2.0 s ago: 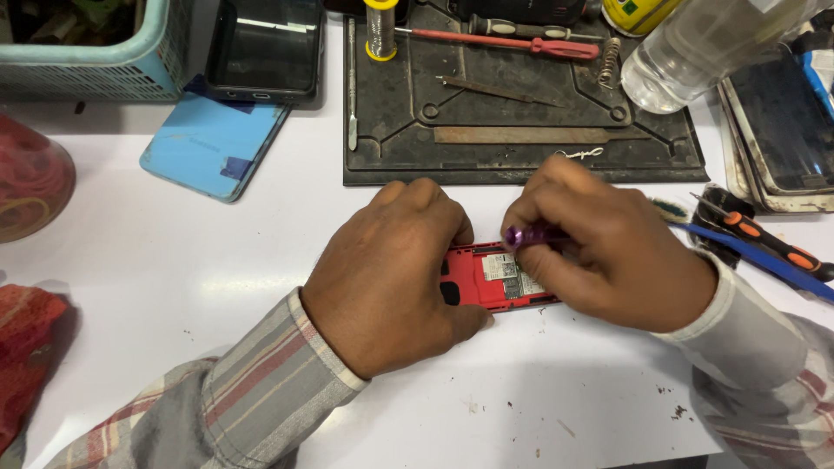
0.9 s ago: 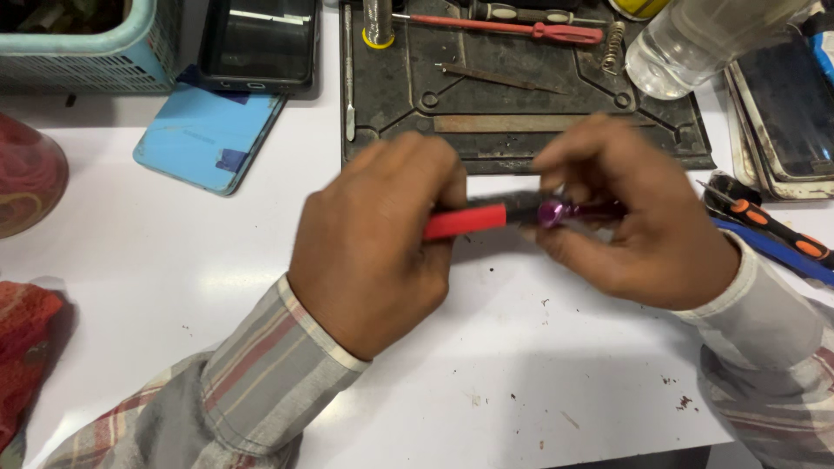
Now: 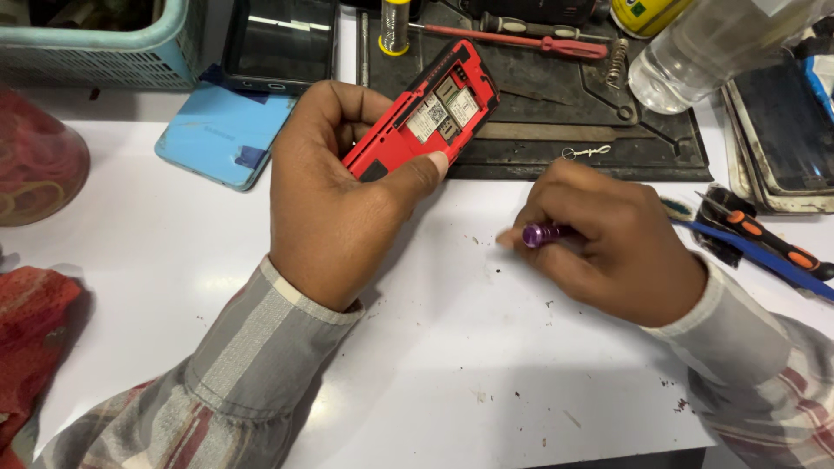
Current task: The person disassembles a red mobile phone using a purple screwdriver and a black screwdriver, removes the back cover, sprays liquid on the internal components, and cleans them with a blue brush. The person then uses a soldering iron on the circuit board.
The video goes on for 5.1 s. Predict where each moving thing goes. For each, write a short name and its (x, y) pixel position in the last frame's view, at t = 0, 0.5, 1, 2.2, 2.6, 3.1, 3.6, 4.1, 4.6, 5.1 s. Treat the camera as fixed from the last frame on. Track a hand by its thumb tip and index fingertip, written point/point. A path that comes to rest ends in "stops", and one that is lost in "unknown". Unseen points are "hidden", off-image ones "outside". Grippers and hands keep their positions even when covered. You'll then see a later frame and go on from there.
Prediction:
black phone body with circuit board: (417, 128) (417, 130) (446, 164) (496, 211) (495, 209) (526, 167) (521, 185) (530, 184) (529, 180) (519, 184)
red phone back cover: (410, 130) (411, 133) (440, 165) (490, 211) (489, 209) (521, 164) (519, 178) (529, 176) (528, 174) (517, 178)
purple screwdriver: (546, 234) (532, 237) (561, 150) (651, 193) (648, 191) (647, 172) (574, 244) (619, 218) (618, 232) (602, 252)
left hand: (437, 159)/(396, 122) (444, 159)/(403, 124) (460, 201)/(434, 157) (493, 228)/(467, 159) (490, 226)/(463, 161) (474, 183)/(452, 71) (459, 178)/(471, 85) (512, 242)/(521, 174) (508, 230)/(519, 175) (504, 231)/(510, 171)
right hand: (514, 246)/(538, 239) (526, 243)/(525, 227) (552, 156)/(541, 116) (599, 173)/(558, 200) (601, 171)/(555, 206) (604, 145)/(569, 158) (527, 280)/(517, 176) (557, 203)/(548, 178) (549, 213)/(548, 164) (542, 223)/(549, 174)

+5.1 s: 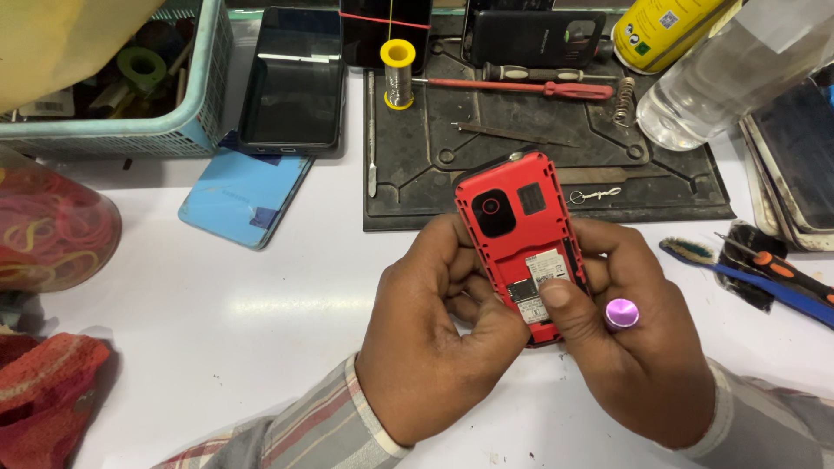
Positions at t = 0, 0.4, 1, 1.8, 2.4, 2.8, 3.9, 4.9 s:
black phone body with circuit board: (525, 251) (522, 251) (495, 314) (459, 358) (457, 352) (458, 353) (458, 347) (453, 345)
red phone back cover: (523, 245) (519, 245) (488, 312) (452, 359) (452, 355) (453, 357) (454, 351) (450, 350)
purple screwdriver: (620, 315) (625, 289) (576, 272) (552, 266) stops
black and orange screwdriver: (784, 268) (784, 268) (784, 268) (813, 286) outside (669, 391) (640, 328) (598, 284)
left hand: (509, 306)/(513, 241) (518, 301)/(511, 247) (452, 284)/(454, 257) (471, 409)/(452, 327) (460, 398)/(442, 328) (458, 384)/(445, 322) (456, 383)/(443, 327) (453, 364)/(438, 328)
right hand: (552, 290)/(558, 235) (558, 273)/(541, 232) (523, 284)/(502, 288) (724, 255)/(727, 224) outside (689, 372)/(664, 301) (534, 371)/(543, 360) (516, 319)/(535, 375)

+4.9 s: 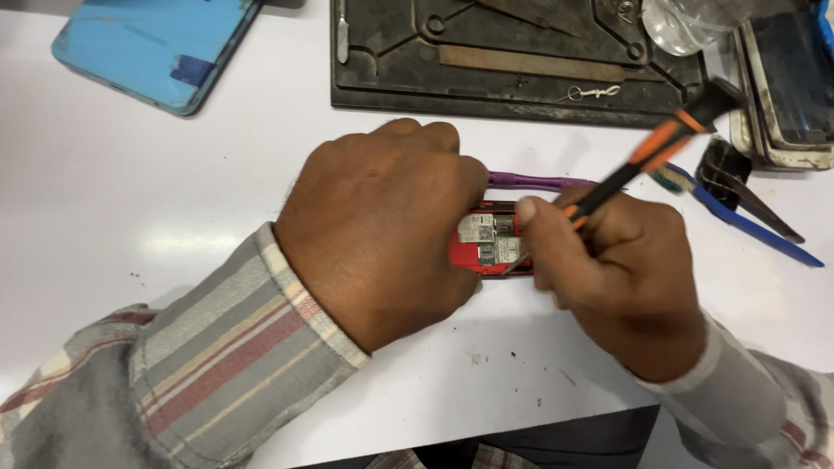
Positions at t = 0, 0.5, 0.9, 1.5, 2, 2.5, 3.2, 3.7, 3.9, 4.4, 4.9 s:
black phone body with circuit board: (463, 238) (467, 232) (464, 237) (469, 245) (468, 271) (482, 255) (477, 254) (481, 256) stops
red phone back cover: (459, 244) (462, 240) (459, 242) (464, 252) (459, 273) (474, 257) (470, 257) (472, 259) stops
black and orange screwdriver: (625, 172) (653, 241) (582, 386) (700, 330) (737, 286) (665, 357) (670, 325) (694, 263) (639, 170) (669, 147) (585, 176)
left hand: (461, 259)/(447, 220) (460, 261)/(445, 221) (460, 271)/(440, 222) (477, 301)/(475, 220) (471, 337)/(498, 249) (487, 323)/(516, 241) (483, 318)/(511, 238) (481, 315)/(513, 243) (478, 319)/(518, 247) (488, 333)/(530, 255) (492, 328)/(518, 238)
right hand: (526, 215)/(540, 272) (524, 257)/(532, 281) (514, 340)/(520, 290) (621, 317)/(615, 286) (606, 278)/(606, 256) (556, 318)/(599, 279) (558, 318)/(585, 270) (562, 272)/(561, 264) (562, 210)/(562, 254) (631, 150)/(583, 224) (567, 211)/(601, 201)

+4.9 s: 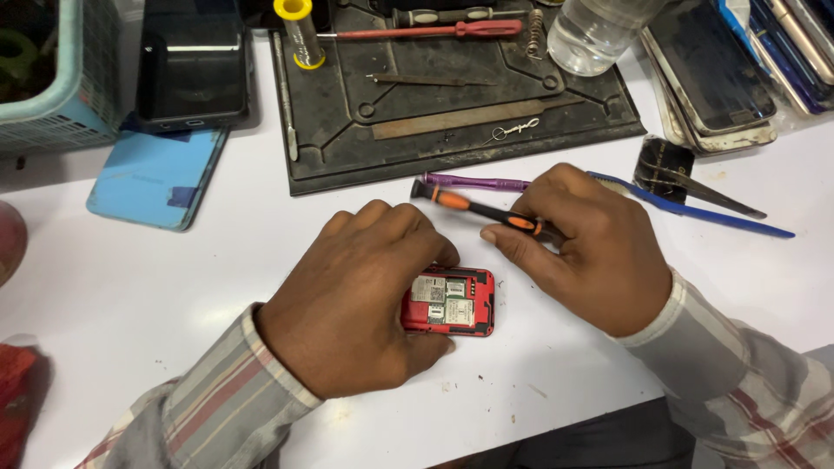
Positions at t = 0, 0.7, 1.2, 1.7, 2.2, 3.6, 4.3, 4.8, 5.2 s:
black phone body with circuit board: (418, 297) (401, 249) (425, 221) (422, 230) (419, 234) (427, 193) (406, 239) (410, 245) (414, 164)
red phone back cover: (413, 302) (399, 257) (427, 226) (425, 235) (423, 240) (436, 206) (416, 248) (415, 256) (410, 159)
black and orange screwdriver: (493, 214) hidden hidden (510, 173) stops
left hand: (439, 349)/(444, 274) (440, 282)/(385, 218) (378, 148)/(464, 188) (388, 159)/(468, 234) (393, 162)/(460, 242) (404, 195)/(432, 246) (415, 172)/(445, 243) (413, 163)/(457, 220) (387, 164)/(397, 121)
right hand: (488, 243)/(518, 229) (456, 226)/(441, 191) (477, 147)/(472, 128) (453, 189)/(461, 150) (451, 186)/(463, 152) (474, 158)/(474, 110) (450, 192)/(454, 145) (463, 198)/(454, 154) (482, 174)/(470, 145)

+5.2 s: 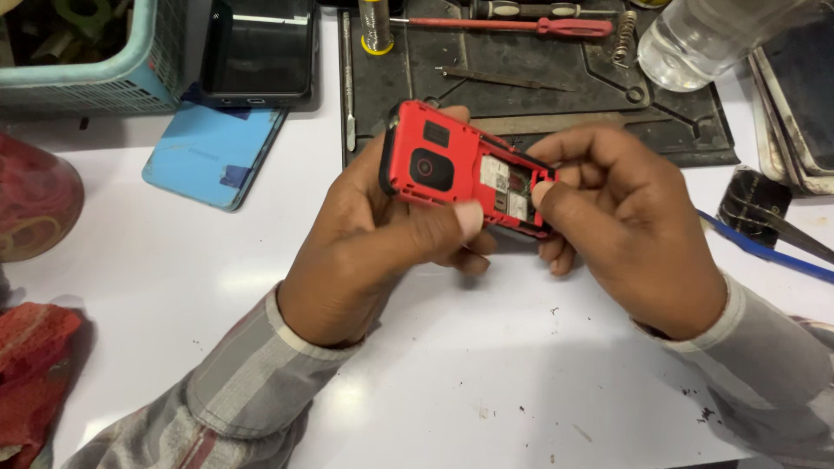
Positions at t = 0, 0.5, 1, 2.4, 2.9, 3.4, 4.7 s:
black phone body with circuit board: (474, 177) (454, 152) (464, 156) (458, 182) (445, 176) (445, 178) (472, 195)
red phone back cover: (470, 171) (457, 142) (461, 148) (465, 159) (459, 153) (471, 148) (490, 174)
left hand: (452, 183)/(463, 128) (437, 189)/(445, 128) (454, 218)/(448, 126) (462, 179)/(453, 128) (482, 214)/(454, 132) (487, 216)/(463, 137) (473, 207)/(454, 104)
right hand: (547, 194)/(537, 159) (504, 243)/(524, 169) (493, 252)/(521, 152) (535, 234)/(506, 186) (533, 235)/(503, 181) (549, 217)/(513, 173) (527, 241)/(510, 163)

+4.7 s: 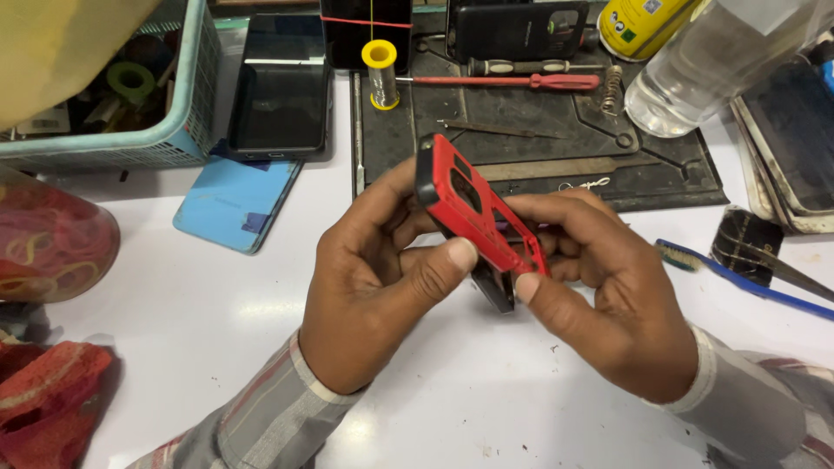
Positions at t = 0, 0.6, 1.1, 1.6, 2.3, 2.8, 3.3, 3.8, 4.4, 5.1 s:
black phone body with circuit board: (469, 241) (467, 242) (463, 240) (480, 262) (469, 273) (443, 283) (411, 265) (411, 247) (494, 293) (507, 319)
red phone back cover: (485, 221) (510, 222) (514, 231) (510, 239) (510, 250) (535, 241) (543, 222) (613, 126) (586, 126) (548, 150)
left hand: (468, 254)/(450, 159) (478, 271)/(459, 161) (476, 274)/(464, 162) (472, 244)/(453, 188) (447, 225)/(462, 212) (422, 222)/(446, 252) (389, 204)/(437, 223) (387, 203)/(429, 186) (486, 339)/(470, 248) (468, 357)/(460, 295)
right hand: (522, 283)/(505, 209) (530, 288)/(528, 204) (528, 291)/(528, 205) (543, 253)/(494, 237) (544, 228)/(494, 269) (572, 211)/(519, 266) (598, 199)/(521, 244) (696, 123)/(590, 137) (603, 167)/(642, 93) (595, 176)/(596, 130)

